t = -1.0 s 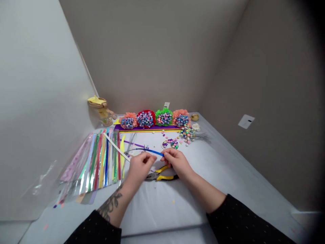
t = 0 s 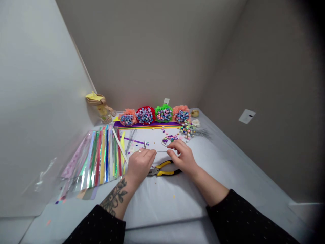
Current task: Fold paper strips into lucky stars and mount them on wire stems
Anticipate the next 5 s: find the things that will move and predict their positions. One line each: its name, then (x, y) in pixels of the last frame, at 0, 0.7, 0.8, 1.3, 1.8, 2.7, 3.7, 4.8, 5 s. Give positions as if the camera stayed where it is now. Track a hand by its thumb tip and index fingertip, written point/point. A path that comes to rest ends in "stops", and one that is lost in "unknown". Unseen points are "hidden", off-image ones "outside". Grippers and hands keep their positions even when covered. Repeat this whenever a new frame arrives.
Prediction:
blue metallic paper strip: (159, 151) (162, 151) (162, 151) (162, 151) (162, 152) (158, 178) (157, 154) (169, 168) (168, 168)
left hand: (155, 155)/(156, 154) (157, 155)/(159, 154) (157, 155)/(159, 154) (162, 158)/(163, 160) (162, 155)/(162, 157) (148, 148)/(147, 151) (152, 150)/(151, 151) (160, 155)/(160, 157) (159, 154)/(159, 156)
right hand: (169, 150)/(168, 149) (165, 151)/(167, 151) (164, 152)/(166, 151) (162, 153)/(165, 153) (162, 154)/(164, 155) (157, 173)/(158, 177) (160, 160)/(162, 162) (161, 154)/(162, 157) (161, 153)/(162, 157)

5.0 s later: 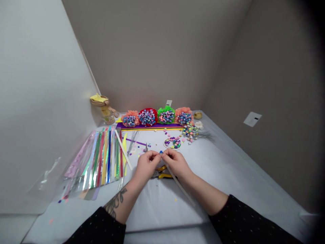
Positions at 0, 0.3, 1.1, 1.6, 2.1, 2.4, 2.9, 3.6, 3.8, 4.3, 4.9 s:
blue metallic paper strip: (170, 170) (165, 173) (162, 162) (164, 163) (164, 160) stops
left hand: (161, 156)/(161, 158) (154, 153)/(152, 158) (156, 156)/(158, 158) (157, 156)/(160, 158) stops
right hand: (163, 155)/(164, 159) (164, 163)/(157, 160) (160, 163)/(165, 165) (160, 157)/(165, 160) (162, 154)/(167, 160) (162, 153)/(166, 158) (162, 154)/(165, 156) (162, 154)/(166, 159) stops

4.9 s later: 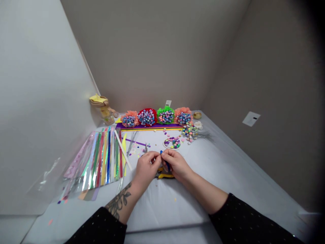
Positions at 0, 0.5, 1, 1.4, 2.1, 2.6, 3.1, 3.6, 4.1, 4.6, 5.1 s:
blue metallic paper strip: (164, 159) (163, 159) (160, 157) (164, 165) (163, 162) (165, 162) (174, 151) (157, 146) (162, 155) (167, 149) (167, 147)
left hand: (159, 156)/(161, 158) (159, 156)/(160, 158) (158, 155)/(157, 158) (159, 157)/(159, 157) (158, 156)/(158, 157) (162, 157)/(162, 160) (165, 164)/(164, 167) (158, 156)/(158, 160) (158, 155)/(159, 158) (160, 157)/(161, 160) (160, 157)/(161, 160)
right hand: (161, 154)/(165, 159) (161, 154)/(164, 158) (161, 154)/(165, 156) (160, 157)/(163, 155) (160, 157)/(165, 154) (163, 154)/(167, 150) (187, 136)/(184, 133) (163, 157)/(163, 157) (161, 159)/(164, 160) (168, 148)/(170, 153) (163, 154)/(167, 159)

